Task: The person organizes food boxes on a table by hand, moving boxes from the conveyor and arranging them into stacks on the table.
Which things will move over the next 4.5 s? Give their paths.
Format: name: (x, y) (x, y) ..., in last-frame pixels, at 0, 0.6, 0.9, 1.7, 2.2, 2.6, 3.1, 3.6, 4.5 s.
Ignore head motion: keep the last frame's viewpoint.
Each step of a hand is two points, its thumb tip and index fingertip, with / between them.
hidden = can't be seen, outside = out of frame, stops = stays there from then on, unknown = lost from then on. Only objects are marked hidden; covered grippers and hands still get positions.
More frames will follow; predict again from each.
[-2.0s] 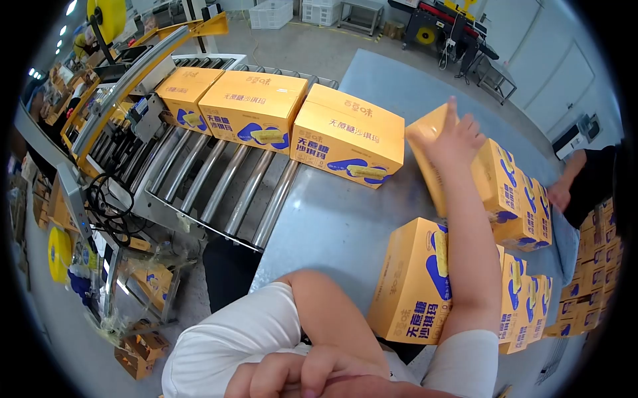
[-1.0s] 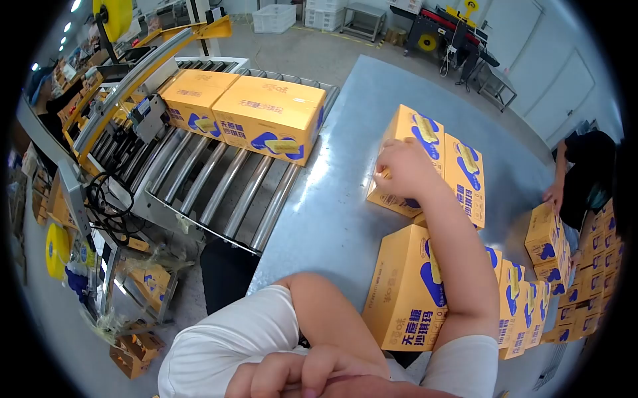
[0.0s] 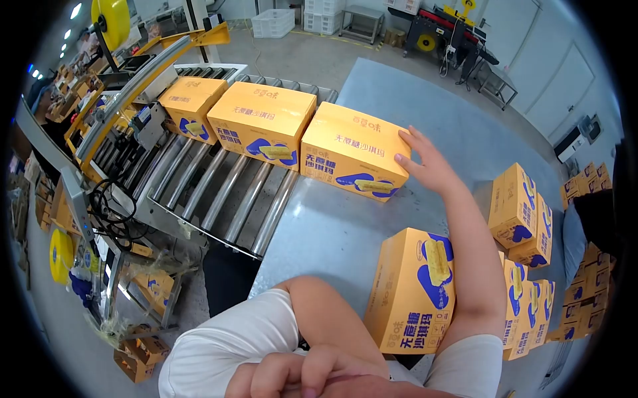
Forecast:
yellow snack box: (354, 151) (357, 158) (383, 158) (469, 166) (497, 178) stops
yellow snack box: (261, 123) (261, 123) (261, 123) (261, 123) (261, 123) (261, 123) (431, 179) (435, 179) (438, 179)
right hand: (397, 159)/(404, 133) (391, 197)/(388, 140) (411, 185)/(414, 132) (465, 177)/(467, 156) (443, 153)/(453, 145) (427, 145)/(435, 134) (421, 161)/(433, 137) (407, 199)/(412, 136) (409, 189)/(415, 131)

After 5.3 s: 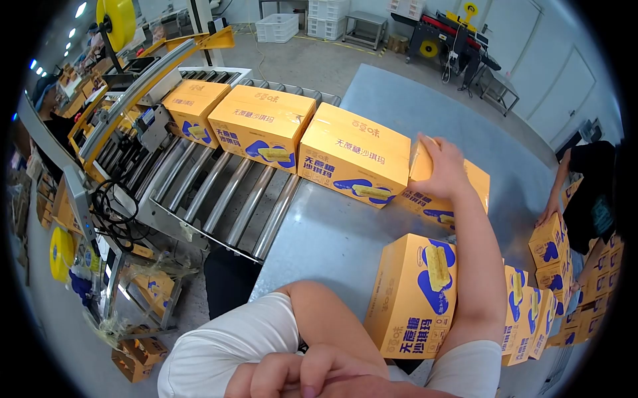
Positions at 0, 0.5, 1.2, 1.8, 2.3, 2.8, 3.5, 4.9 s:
yellow snack box: (444, 184) (447, 186) (513, 205) (555, 240) stops
yellow snack box: (261, 126) (261, 126) (261, 126) (261, 126) (413, 129) (473, 196) (525, 228) (525, 228)
yellow snack box: (194, 111) (194, 111) (194, 111) (194, 111) (194, 111) (194, 111) (365, 159) (442, 165)
right hand: (411, 187)/(423, 134) (435, 182)/(437, 142) (486, 174)/(503, 161) (403, 169)/(434, 122) (419, 167)/(433, 130) (434, 181)/(446, 177) (390, 177)/(400, 140) (420, 173)/(430, 165)

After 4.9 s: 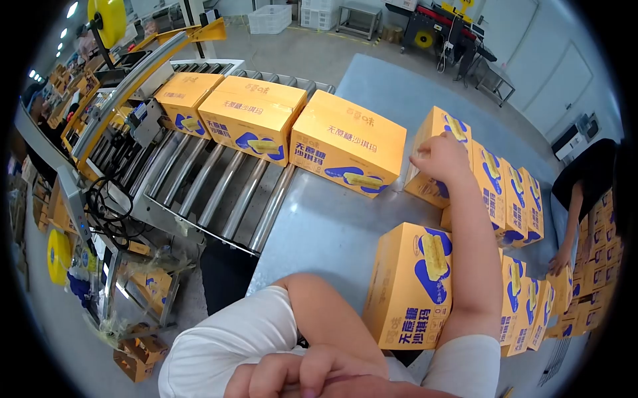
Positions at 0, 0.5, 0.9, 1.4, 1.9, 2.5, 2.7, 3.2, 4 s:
yellow snack box: (439, 154) (486, 174) (499, 179) stops
yellow snack box: (347, 142) (347, 142) (347, 142) (401, 160) (436, 170) (435, 169) (446, 167) (470, 163) (519, 180)
yellow snack box: (252, 117) (252, 117) (252, 117) (252, 117) (252, 117) (252, 117) (252, 117) (252, 117) (428, 174)
right hand: (416, 162)/(426, 154) (465, 171)/(476, 166) (431, 145)/(444, 130) (401, 160)/(412, 129) (412, 175)/(419, 126) (420, 160)/(422, 125) (443, 153)/(442, 128) (463, 148)/(461, 137) (451, 142)/(455, 138)

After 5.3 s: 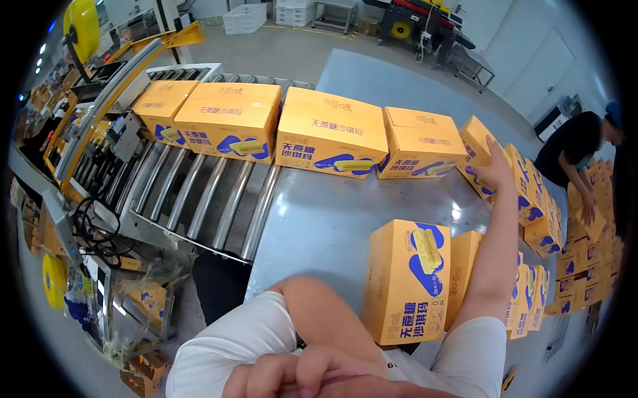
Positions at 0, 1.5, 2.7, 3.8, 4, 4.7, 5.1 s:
yellow snack box: (480, 159) (459, 147) (513, 186) stops
yellow snack box: (332, 132) (332, 132) (316, 141) (443, 151) (449, 149) stops
yellow snack box: (229, 120) (229, 120) (229, 120) (229, 120) (229, 120) (337, 144) (373, 141)
left hand: outside outside outside/(185, 391) outside outside outside outside
right hand: (473, 167)/(490, 133) (446, 154)/(451, 104) (373, 175)/(365, 119) (413, 136)/(428, 139) (399, 134)/(408, 121) (380, 170)/(378, 118) (405, 170)/(396, 113)

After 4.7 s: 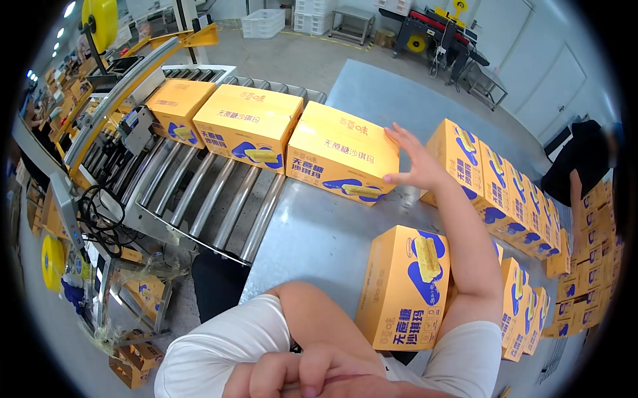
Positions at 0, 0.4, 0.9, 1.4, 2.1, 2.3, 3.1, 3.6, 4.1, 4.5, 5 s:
yellow snack box: (343, 153) (380, 153) (430, 163) (429, 146) (479, 192) (479, 192) (479, 192) (479, 192) hidden hidden hidden
yellow snack box: (247, 126) (247, 126) (247, 126) (247, 126) (390, 163) (408, 175) (468, 146) stops
yellow snack box: (179, 110) (179, 110) (179, 110) (179, 110) (179, 110) (179, 110) (179, 110) (364, 162) (422, 168) (428, 149) (412, 170)
left hand: outside outside outside outside outside outside outside outside outside outside outside/(178, 390)
right hand: (385, 182)/(387, 130) (411, 184)/(406, 126) (426, 154)/(432, 106) (419, 146)/(448, 109) (400, 168)/(406, 124) (402, 185)/(400, 130) (383, 184)/(385, 127) (389, 185)/(383, 129) (451, 146)/(453, 104) (423, 166)/(428, 110) (397, 175)/(396, 126)

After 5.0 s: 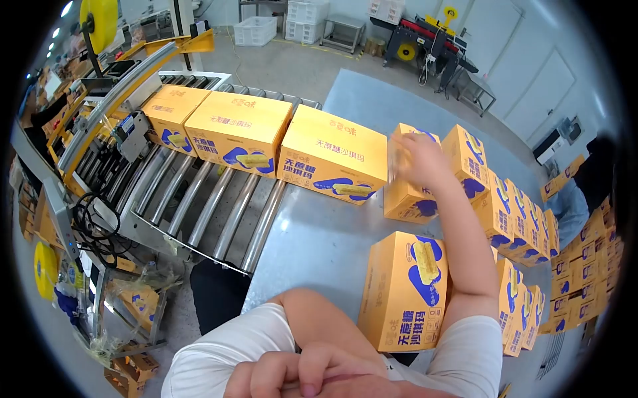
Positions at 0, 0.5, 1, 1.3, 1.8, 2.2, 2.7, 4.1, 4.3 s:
yellow snack box: (411, 179) (468, 190) stops
yellow snack box: (334, 154) (334, 154) (412, 182) (451, 116) (409, 114) stops
yellow snack box: (237, 132) (237, 132) (237, 132) (237, 132) (237, 132) (374, 178) (427, 186) (507, 221) (519, 234)
right hand: (394, 183)/(393, 136) (436, 154)/(445, 97) (408, 194)/(404, 135) (461, 146)/(479, 98) (414, 160)/(419, 140) (390, 171)/(394, 145) (400, 189)/(401, 133) (494, 194)/(500, 191) (461, 163)/(469, 150)

